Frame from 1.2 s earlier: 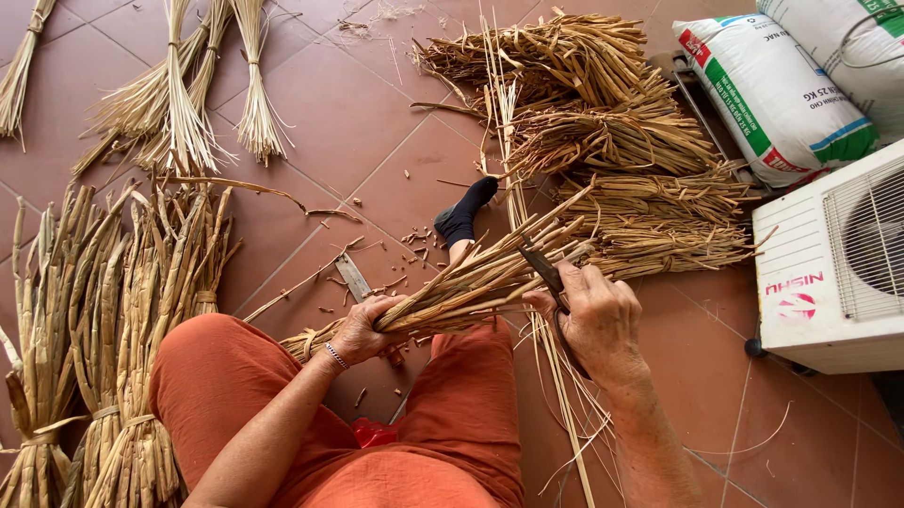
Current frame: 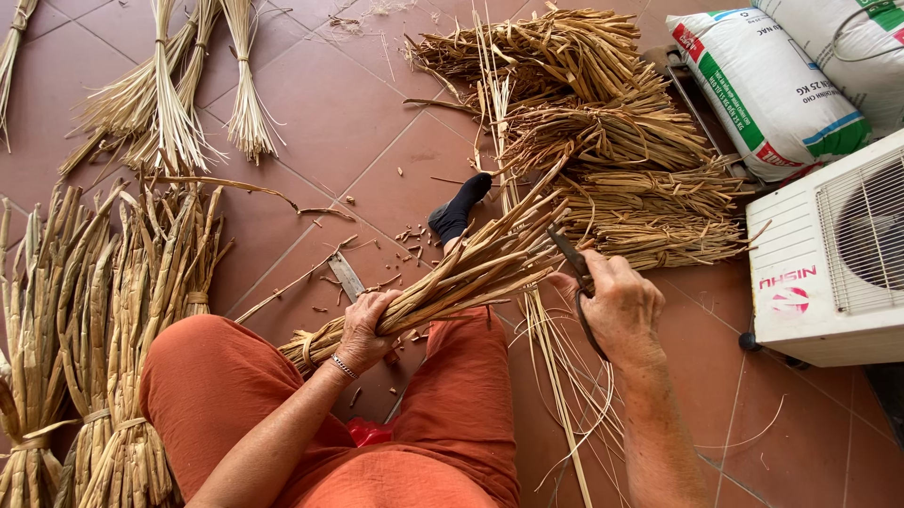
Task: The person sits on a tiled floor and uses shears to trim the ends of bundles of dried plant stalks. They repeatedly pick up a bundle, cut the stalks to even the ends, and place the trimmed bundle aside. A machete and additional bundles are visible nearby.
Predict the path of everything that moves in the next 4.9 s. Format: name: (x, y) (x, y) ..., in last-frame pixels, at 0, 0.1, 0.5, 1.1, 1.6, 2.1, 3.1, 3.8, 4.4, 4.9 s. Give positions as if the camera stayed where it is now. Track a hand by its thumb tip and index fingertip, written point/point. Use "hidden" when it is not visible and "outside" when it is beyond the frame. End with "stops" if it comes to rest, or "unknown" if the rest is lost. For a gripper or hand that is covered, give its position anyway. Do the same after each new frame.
tied bundle of dried brown stalks: (431, 295) (431, 294) (436, 297) (434, 299) (434, 299) (435, 300) (441, 305) (420, 275) (413, 281) (416, 283)
dark metal shears: (585, 281) (590, 278) (602, 273) (605, 274) (594, 287) (574, 287) (617, 258) (591, 293) (504, 305) (492, 278)
left hand: (410, 331)/(402, 291) (411, 333)/(404, 291) (414, 337)/(409, 293) (410, 334)/(406, 294) (408, 337)/(405, 297) (409, 337)/(406, 297) (411, 347)/(410, 305) (398, 317)/(397, 289) (392, 303)/(396, 286) (402, 313)/(407, 304)
right hand: (550, 281)/(583, 260) (553, 280)/(590, 250) (564, 291)/(602, 245) (569, 298)/(589, 249) (559, 313)/(577, 259) (544, 300)/(569, 264) (598, 247)/(593, 253) (601, 300)/(562, 275) (497, 306)/(478, 292) (459, 292)/(490, 248)

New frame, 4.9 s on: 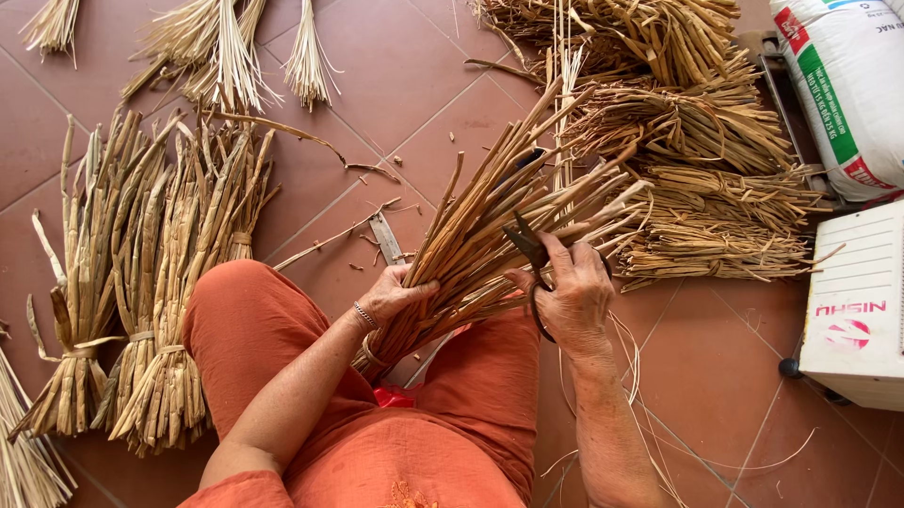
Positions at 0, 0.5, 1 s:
dark metal shears: (542, 265) (530, 279) (553, 278)
left hand: (439, 284)/(444, 276) (442, 282)/(448, 282) (432, 265)/(439, 271)
right hand: (505, 274)/(545, 233) (502, 279)/(533, 252) (537, 268)/(536, 273)

